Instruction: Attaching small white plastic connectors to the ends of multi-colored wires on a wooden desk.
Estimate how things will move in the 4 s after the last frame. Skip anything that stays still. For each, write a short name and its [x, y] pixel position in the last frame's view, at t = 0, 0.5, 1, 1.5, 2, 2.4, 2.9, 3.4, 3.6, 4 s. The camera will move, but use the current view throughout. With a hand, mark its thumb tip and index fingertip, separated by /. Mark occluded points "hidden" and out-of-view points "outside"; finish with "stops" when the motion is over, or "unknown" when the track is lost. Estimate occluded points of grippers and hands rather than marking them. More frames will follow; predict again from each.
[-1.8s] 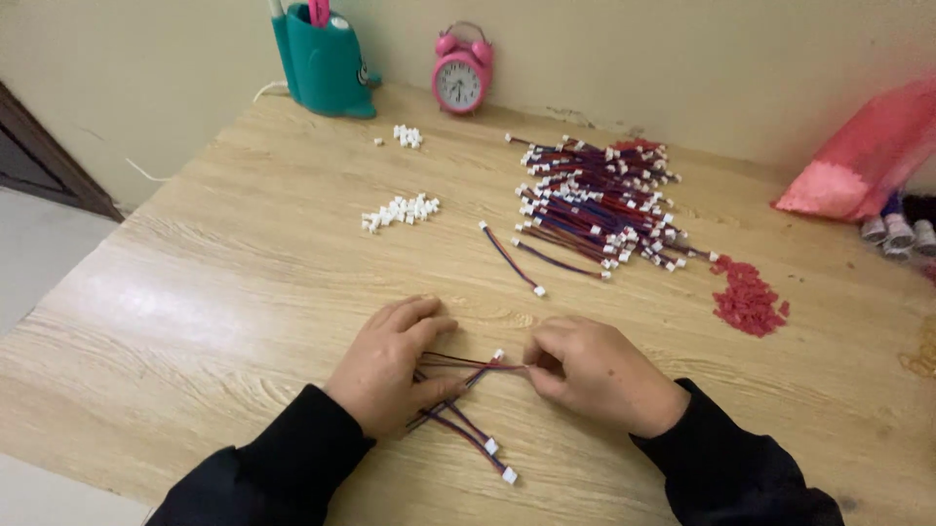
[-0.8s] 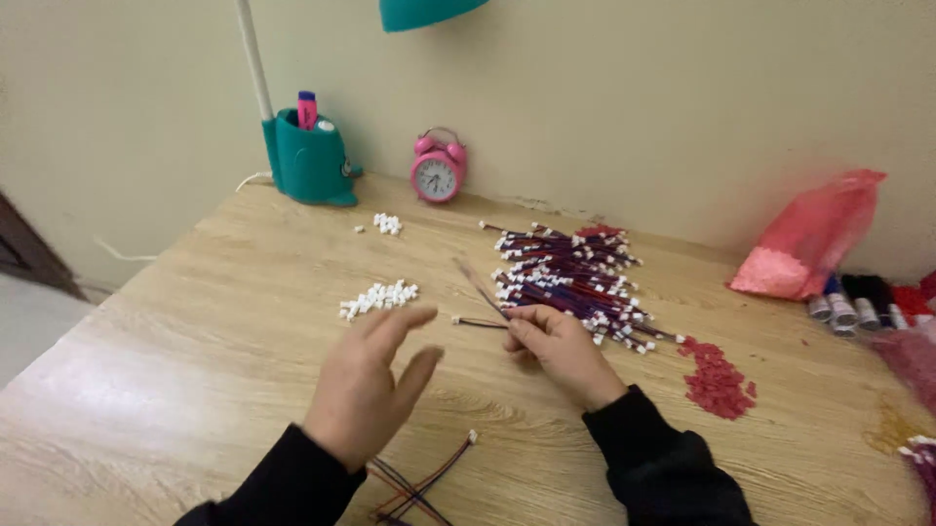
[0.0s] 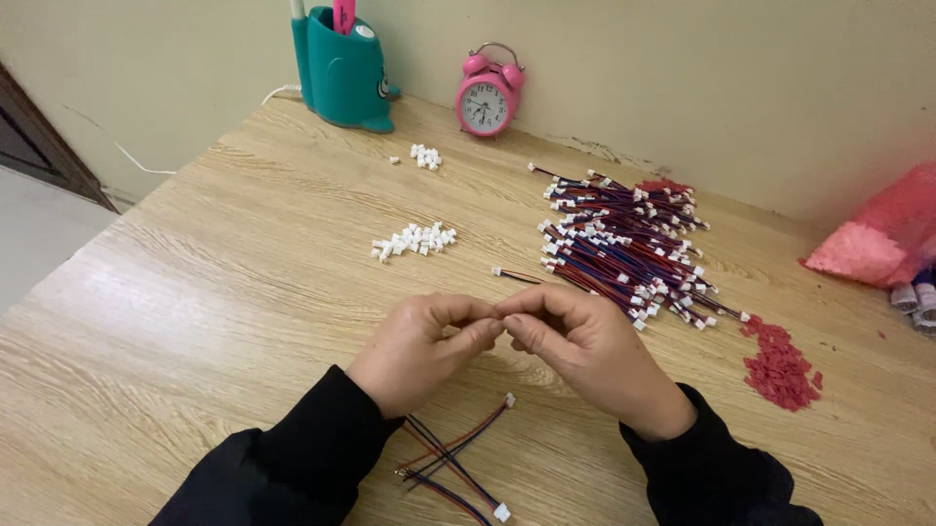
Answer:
multi-colored wire cable with white plug: [497, 316] [510, 296] [471, 316] [484, 301] [481, 300] [481, 291] [479, 312] [499, 299] [499, 299] [491, 300]
left hand: [499, 328]/[510, 323] [448, 300]/[454, 303] [463, 316]/[466, 316] [462, 301]/[461, 295] [458, 292]/[462, 291] [458, 289]/[461, 294] [450, 297]/[452, 296] [467, 243]/[452, 226] [452, 234]/[446, 243] [448, 252]/[451, 245]
right hand: [508, 324]/[494, 310] [567, 292]/[562, 279] [473, 314]/[466, 319] [496, 297]/[490, 310] [487, 296]/[485, 314] [488, 285]/[481, 279] [481, 308]/[480, 312] [501, 292]/[496, 304] [499, 293]/[501, 310] [497, 298]/[490, 298]

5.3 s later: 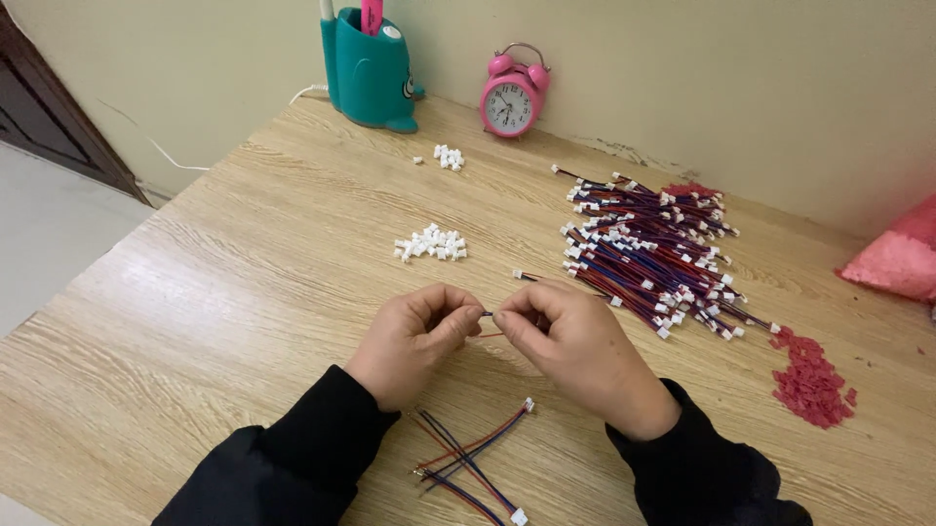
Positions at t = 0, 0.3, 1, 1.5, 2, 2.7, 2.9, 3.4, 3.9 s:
multi-colored wire cable with white plug: [494, 321] [499, 316] [501, 318] [498, 322] [498, 321] [516, 330] [516, 330] [514, 332] [501, 320]
left hand: [478, 308]/[481, 311] [475, 306]/[483, 305] [475, 307]/[481, 306] [462, 296]/[479, 298] [470, 297]/[483, 299] [471, 304]/[483, 299] [472, 307]/[485, 304] [479, 313]/[489, 310] [470, 304]/[477, 295]
right hand: [499, 313]/[496, 319] [505, 312]/[500, 312] [503, 316]/[501, 315] [500, 318]/[499, 321] [501, 317]/[501, 323] [504, 324]/[509, 331] [503, 327]/[513, 335] [504, 331]/[512, 336] [502, 319]/[499, 323]

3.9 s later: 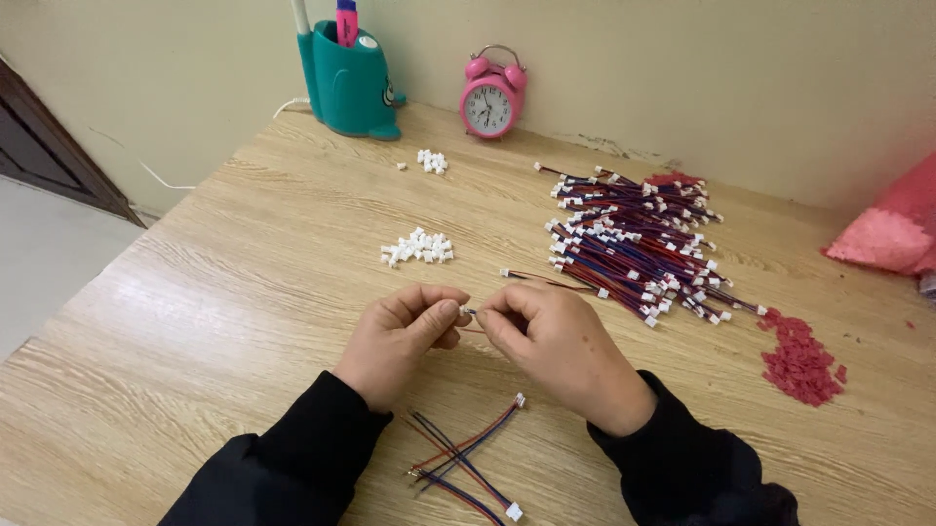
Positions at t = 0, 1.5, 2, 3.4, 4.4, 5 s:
multi-colored wire cable with white plug: [486, 319] [479, 316] [477, 313] [464, 309] stops
small white plastic connector: [464, 310] [469, 309] [465, 303] [446, 303] [454, 306] [454, 307]
left hand: [456, 305]/[463, 296] [462, 309]/[471, 308] [458, 305]/[466, 303] [444, 299]/[444, 298] [448, 303]/[446, 288] [450, 303]/[448, 289]
right hand: [484, 317]/[483, 321] [478, 312]/[474, 319] [478, 312]/[468, 315] [463, 319]/[467, 322] [480, 307]/[482, 322] [473, 309]/[471, 318]

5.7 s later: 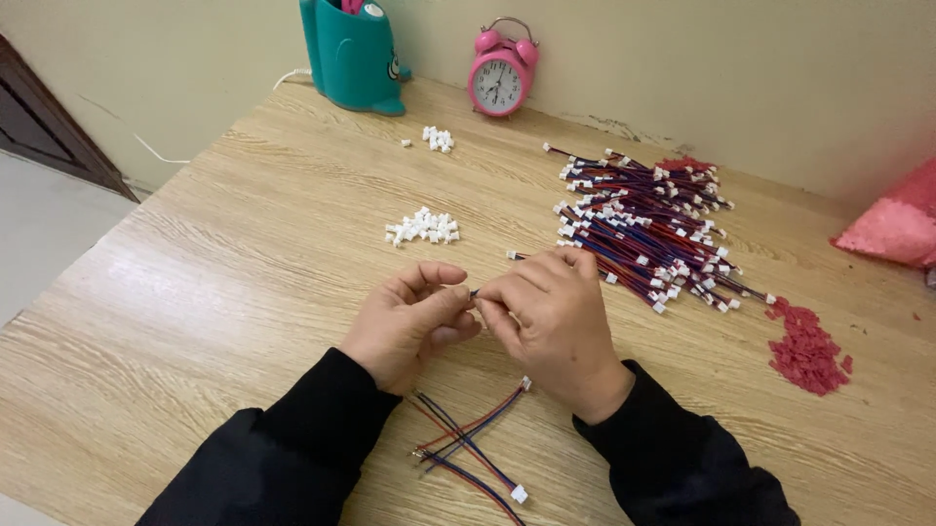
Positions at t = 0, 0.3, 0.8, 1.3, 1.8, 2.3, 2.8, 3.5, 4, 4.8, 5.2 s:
multi-colored wire cable with white plug: [480, 295] [553, 271] [606, 286] stops
multi-colored wire cable with white plug: [478, 424] [478, 424] [482, 422] [498, 390] [515, 326] [525, 288] [520, 282] [518, 267] [507, 296] [510, 284] [512, 279]
multi-colored wire cable with white plug: [468, 443] [468, 443] [468, 443] [476, 418] stops
multi-colored wire cable with white plug: [469, 476] [469, 476] [469, 476] [496, 429] stops
small white plastic connector: [468, 294] [529, 269] hidden hidden hidden hidden hidden hidden hidden hidden hidden
left hand: [466, 291]/[461, 277] [459, 281]/[454, 268] [472, 441]/[462, 416] [457, 430]/[451, 398] [523, 362]/[508, 304] [518, 293]/[521, 287] [517, 292]/[520, 293] [460, 278]/[463, 283] [492, 287]/[499, 287] [492, 280]/[493, 283] [489, 274]/[493, 277]
right hand: [478, 297]/[483, 305] [542, 284]/[545, 278] [510, 403]/[517, 393] [544, 388]/[540, 386] [560, 310]/[547, 292] [564, 264]/[546, 234] [529, 272]/[516, 282] [577, 247]/[575, 257] [518, 300]/[511, 314] [520, 283]/[515, 300] [519, 286]/[513, 294]

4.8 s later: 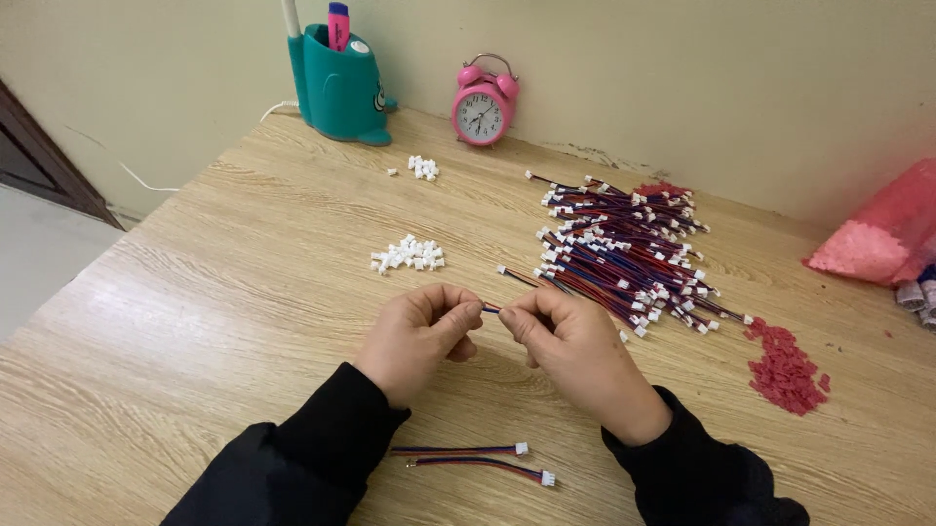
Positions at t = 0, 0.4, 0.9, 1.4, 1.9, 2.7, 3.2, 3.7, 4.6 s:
multi-colored wire cable with white plug: [494, 310] [495, 305] [496, 307] [496, 306] [499, 311] [491, 329] [487, 337] [486, 341] [493, 337]
left hand: [477, 305]/[479, 308] [475, 300]/[479, 302] [475, 298]/[478, 304] [477, 297]/[482, 301] [479, 307]/[483, 308] [387, 267]/[384, 247] [386, 267]/[382, 268] [384, 291]/[396, 275] [461, 324]/[468, 329]
right hand: [504, 309]/[500, 326] [503, 312]/[498, 320] [504, 314]/[498, 316] [506, 306]/[498, 317] [509, 314]/[496, 298] [493, 328]/[488, 334] [488, 336]/[486, 345] [487, 339]/[483, 348] [498, 336]/[502, 353]

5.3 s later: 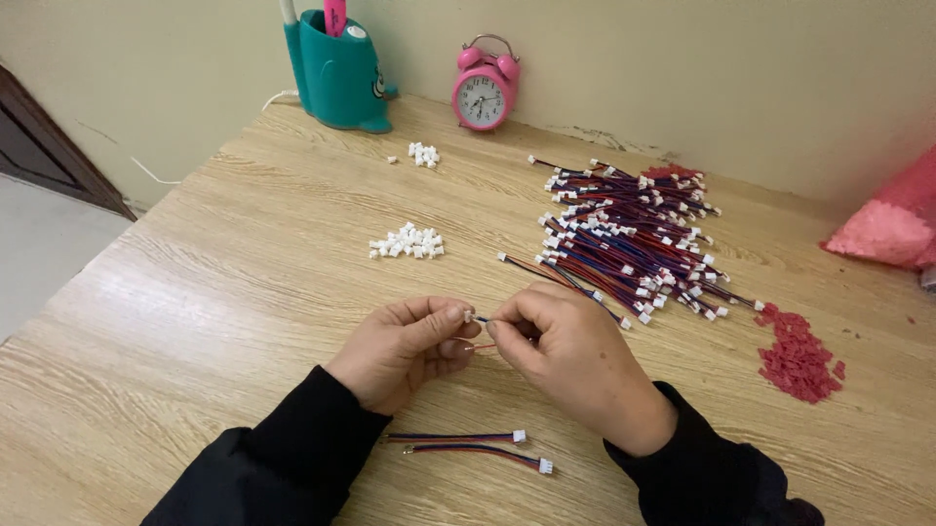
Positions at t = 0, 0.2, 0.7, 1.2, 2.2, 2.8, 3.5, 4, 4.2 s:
multi-colored wire cable with white plug: [493, 327] [495, 328] [498, 329] [498, 331] [487, 331] [485, 329] [483, 332] [473, 319] [472, 317]
right hand: [496, 324]/[504, 346] [498, 325]/[505, 342] [497, 327]/[503, 340] [496, 327]/[498, 336] [491, 336]/[486, 337] [490, 332]/[484, 335] [486, 330]/[482, 334] [471, 336]/[464, 330] [467, 331]/[466, 324]

